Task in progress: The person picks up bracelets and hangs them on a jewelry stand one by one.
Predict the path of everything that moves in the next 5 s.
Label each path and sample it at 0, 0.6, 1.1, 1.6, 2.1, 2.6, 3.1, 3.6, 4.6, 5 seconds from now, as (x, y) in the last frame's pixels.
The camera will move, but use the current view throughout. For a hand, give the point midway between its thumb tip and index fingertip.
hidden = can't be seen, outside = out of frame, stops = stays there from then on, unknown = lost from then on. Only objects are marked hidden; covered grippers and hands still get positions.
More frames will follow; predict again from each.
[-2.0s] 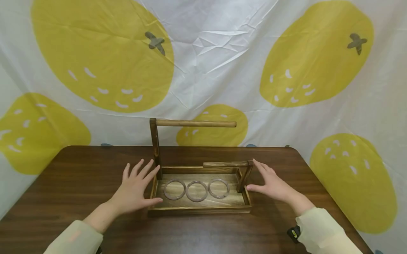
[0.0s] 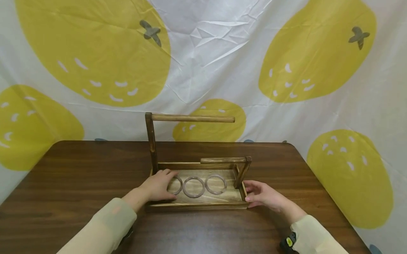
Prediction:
translucent pale purple bracelet: (172, 186) (172, 186) (173, 182) (174, 177) (178, 172) (180, 170) (183, 166) (187, 164) (197, 162) (201, 161)
left hand: (182, 181) (181, 180) (182, 178) (185, 175) (186, 171) (188, 167) (191, 164) (194, 162) (203, 158) (206, 158)

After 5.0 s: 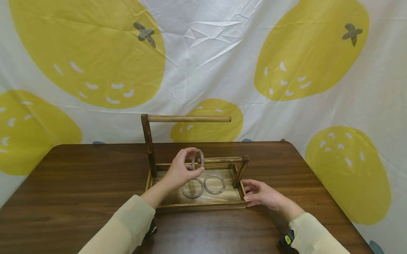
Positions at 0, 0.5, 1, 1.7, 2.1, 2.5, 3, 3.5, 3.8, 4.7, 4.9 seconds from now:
translucent pale purple bracelet: (198, 161) (200, 160) (204, 160) (209, 161) (211, 161) (213, 161) (215, 160) (220, 161) (227, 163) stops
left hand: (203, 157) (205, 156) (208, 156) (211, 157) (214, 157) (215, 157) (217, 157) (222, 158) (228, 159) stops

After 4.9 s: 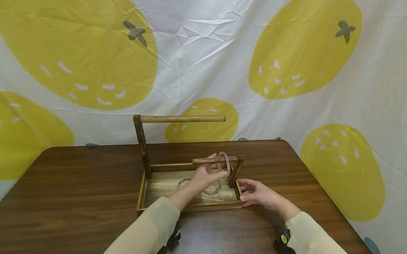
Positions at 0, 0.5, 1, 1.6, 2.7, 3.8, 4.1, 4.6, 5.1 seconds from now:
translucent pale purple bracelet: (188, 188) (188, 188) (188, 188) (188, 188) (188, 188) (186, 182) (184, 181) (184, 175) (185, 173)
left hand: (223, 160) (212, 157) (203, 158) (198, 169) (198, 185) (194, 178) (193, 176) (193, 173) (193, 170)

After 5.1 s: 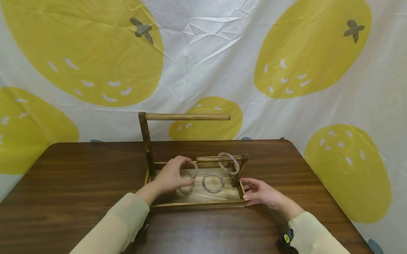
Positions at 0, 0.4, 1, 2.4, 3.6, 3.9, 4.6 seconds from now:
translucent pale purple bracelet: (188, 171) (187, 168) (186, 165) (193, 161) (207, 160) (211, 160) (214, 161)
left hand: (196, 168) (195, 165) (194, 162) (199, 157) (211, 156) (215, 156) (217, 157)

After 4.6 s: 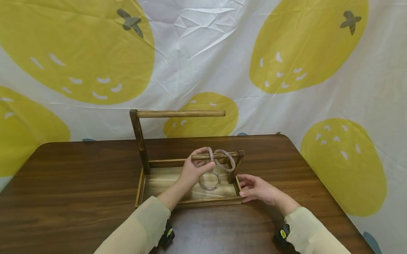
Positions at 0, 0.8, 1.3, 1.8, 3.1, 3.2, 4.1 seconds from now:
left hand: (213, 155) (216, 155) (214, 155) (207, 153) (194, 157) (195, 158) (203, 173)

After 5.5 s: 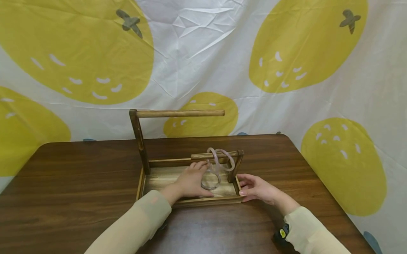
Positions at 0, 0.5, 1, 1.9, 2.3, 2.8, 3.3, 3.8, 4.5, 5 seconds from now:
translucent pale purple bracelet: (209, 180) (209, 180) (209, 180) (201, 180) (198, 177) (192, 173) (188, 169) (187, 168) (182, 163) (181, 161)
left hand: (215, 176) (217, 177) (218, 178) (209, 179) (206, 174) (203, 170) (197, 166) (196, 165) (191, 159) (191, 157)

